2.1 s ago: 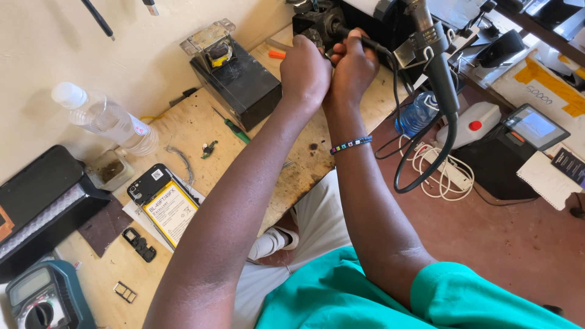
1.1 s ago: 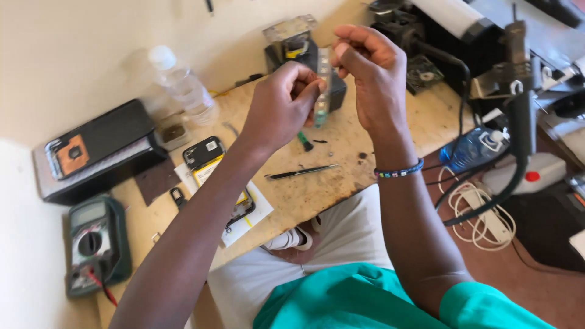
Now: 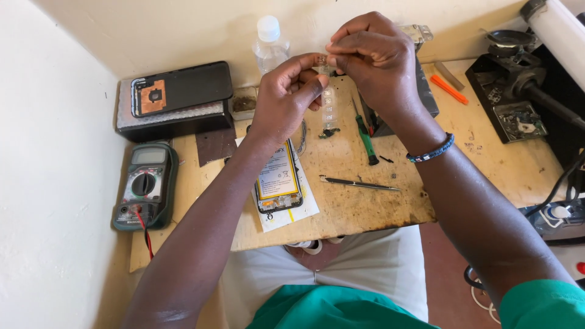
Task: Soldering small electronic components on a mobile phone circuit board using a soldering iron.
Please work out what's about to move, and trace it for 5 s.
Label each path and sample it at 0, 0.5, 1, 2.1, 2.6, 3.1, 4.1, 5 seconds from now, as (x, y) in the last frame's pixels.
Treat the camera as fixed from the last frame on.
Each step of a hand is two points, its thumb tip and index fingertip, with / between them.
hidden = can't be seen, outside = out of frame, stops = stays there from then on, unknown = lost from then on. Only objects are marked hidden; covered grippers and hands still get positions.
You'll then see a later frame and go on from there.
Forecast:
clear plastic component strip: (326, 97) (323, 88) (326, 89) (371, 133) (362, 120) (356, 116) (350, 110) (345, 95)
tiny silver charging connector: hidden hidden hidden (405, 149) (407, 128) (409, 105) (394, 77) hidden
left hand: (326, 79)/(329, 60) (326, 79)/(330, 63) (327, 83)/(333, 66) (373, 125)/(372, 94) (362, 112)/(361, 81) (359, 106)/(353, 77) (351, 101)/(348, 75) (347, 94)/(341, 64)
right hand: (328, 52)/(327, 49) (332, 54)/(331, 49) (337, 53)/(336, 53) (400, 148)/(400, 146) (400, 174)/(391, 172) (408, 103)/(409, 100) (395, 76)/(400, 74) (360, 64)/(358, 52)

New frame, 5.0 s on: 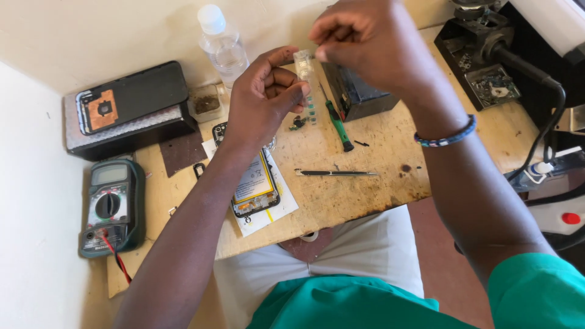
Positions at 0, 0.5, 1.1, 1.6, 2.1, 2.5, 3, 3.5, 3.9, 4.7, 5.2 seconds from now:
clear plastic component strip: (306, 87) (299, 91) (298, 94) (296, 96) (295, 87) (288, 101) (289, 95) (283, 91) (281, 65) (296, 56) (296, 56)
left hand: (307, 85)/(297, 53) (302, 86)/(296, 51) (302, 85)/(297, 54) (301, 83)/(297, 51) (296, 82)/(298, 57) (290, 77)/(293, 63) (290, 75)/(289, 58) (284, 69)/(286, 54) (280, 68)/(274, 45) (294, 70)/(296, 49) (291, 70)/(291, 55)
right hand: (316, 51)/(312, 39) (299, 58)/(298, 48) (301, 51)/(294, 51) (311, 52)/(308, 62) (309, 47)/(306, 57) (303, 56)/(304, 63) (300, 65)/(299, 67) (296, 72)/(299, 77) (285, 69)/(286, 58) (294, 69)/(291, 57) (295, 69)/(292, 57)

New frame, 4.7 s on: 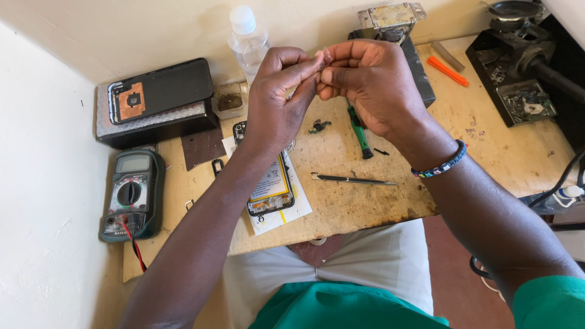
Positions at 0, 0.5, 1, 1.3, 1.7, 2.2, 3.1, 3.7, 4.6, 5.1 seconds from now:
clear plastic component strip: (324, 60) (324, 60) (318, 53) (314, 74) (332, 90) stops
tiny silver charging connector: hidden hidden hidden (390, 69) (390, 69) (373, 62) (338, 46) (337, 48) (338, 47) (366, 63)
tiny silver charging connector: hidden (322, 65) (322, 62) hidden hidden hidden (352, 40) (345, 46) (346, 45) (343, 58)
left hand: (320, 74)/(324, 52) (317, 74)/(318, 58) (309, 66)/(311, 50) (311, 71)/(305, 53) (319, 74)/(330, 62) (392, 67)/(389, 59) (335, 54)/(335, 34) (333, 56)/(331, 39) (335, 57)/(332, 37) (367, 69)/(367, 54)
right hand: (320, 73)/(317, 61) (321, 73)/(318, 61) (326, 64)/(327, 55) (386, 21)/(386, 19) (424, 11)/(423, 5) (425, 12)/(418, 6) (353, 44)/(350, 32) (345, 51)/(348, 39) (345, 51)/(347, 39) (386, 23)/(394, 16)

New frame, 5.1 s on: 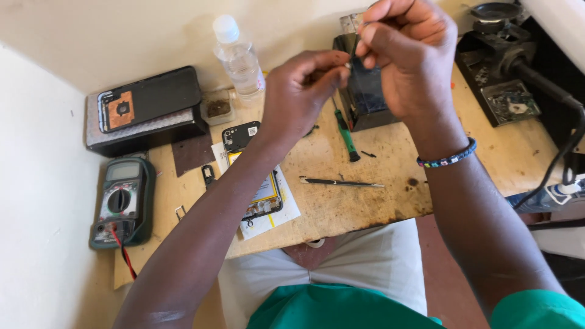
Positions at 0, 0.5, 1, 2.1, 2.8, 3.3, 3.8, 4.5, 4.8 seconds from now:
tiny silver charging connector: (348, 66) (377, 76) stops
tiny silver charging connector: (324, 62) (321, 74) (319, 85) hidden (313, 128) (308, 143) (303, 158) stops
left hand: (347, 72)/(348, 58) (356, 72)/(359, 65) (313, 94)/(327, 90) (299, 155)/(312, 161) (302, 157)/(311, 157) (302, 159)/(306, 157) (286, 172)/(293, 167) (287, 140)/(274, 135) (271, 116)/(260, 117)
right hand: (363, 28)/(370, 20) (370, 28)/(379, 20) (319, 88)/(318, 86) (316, 131)/(309, 137) (331, 126)/(316, 123) (307, 118)/(307, 122) (318, 145)/(315, 146) (349, 113)/(341, 114) (419, 52)/(419, 46)

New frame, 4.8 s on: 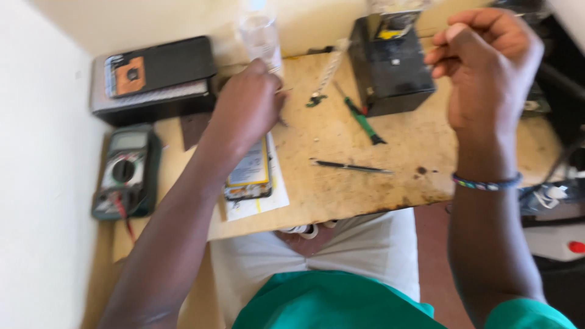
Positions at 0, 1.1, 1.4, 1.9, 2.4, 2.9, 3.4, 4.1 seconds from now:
black soldering iron: (546, 76) (546, 76) (559, 79) (552, 82) (583, 87) (348, 13) (211, 80) (205, 88)
left hand: (282, 96)/(271, 97) (509, 62)/(498, 87) (539, 64)/(526, 89) (523, 65)/(517, 90) (463, 79)/(456, 88) (215, 57)/(215, 75) (160, 126)/(175, 132) (161, 127)/(177, 135)
right hand: (444, 35)/(445, 30) (517, 83)/(516, 87) (527, 76)/(517, 96) (560, 77)/(546, 76) outside outside/(391, 2) (195, 77)/(205, 77) (177, 99)/(203, 96)

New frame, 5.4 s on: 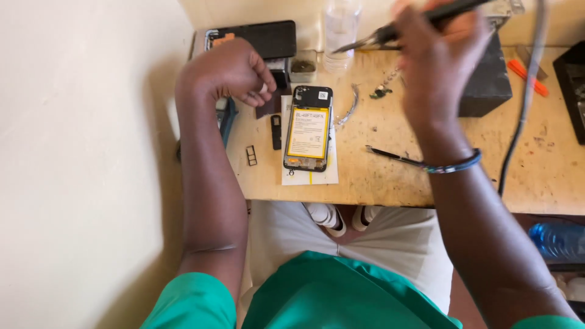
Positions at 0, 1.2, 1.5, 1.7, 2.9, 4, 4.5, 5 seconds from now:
black soldering iron: (411, 24) (524, 21) (517, 24) (498, 23) (403, 28) (477, 70) (481, 67) (470, 71)
small clear tub of flux: (303, 67) (390, 56) (362, 56) (366, 51) (362, 54) stops
left hand: (264, 90)/(277, 95) (379, 55)/(381, 75) (343, 62)/(349, 72) (370, 64)/(372, 59) (329, 71)/(331, 86) (369, 111)/(379, 113) (378, 137)/(375, 125) (354, 117)/(366, 104)
right hand: (401, 10)/(418, 26) (518, 12)/(536, 27) (507, 9)/(524, 22) (491, 1)/(502, 18) (382, 32)/(396, 29) (456, 68)/(468, 72) (454, 68)/(467, 73) (448, 64)/(460, 72)

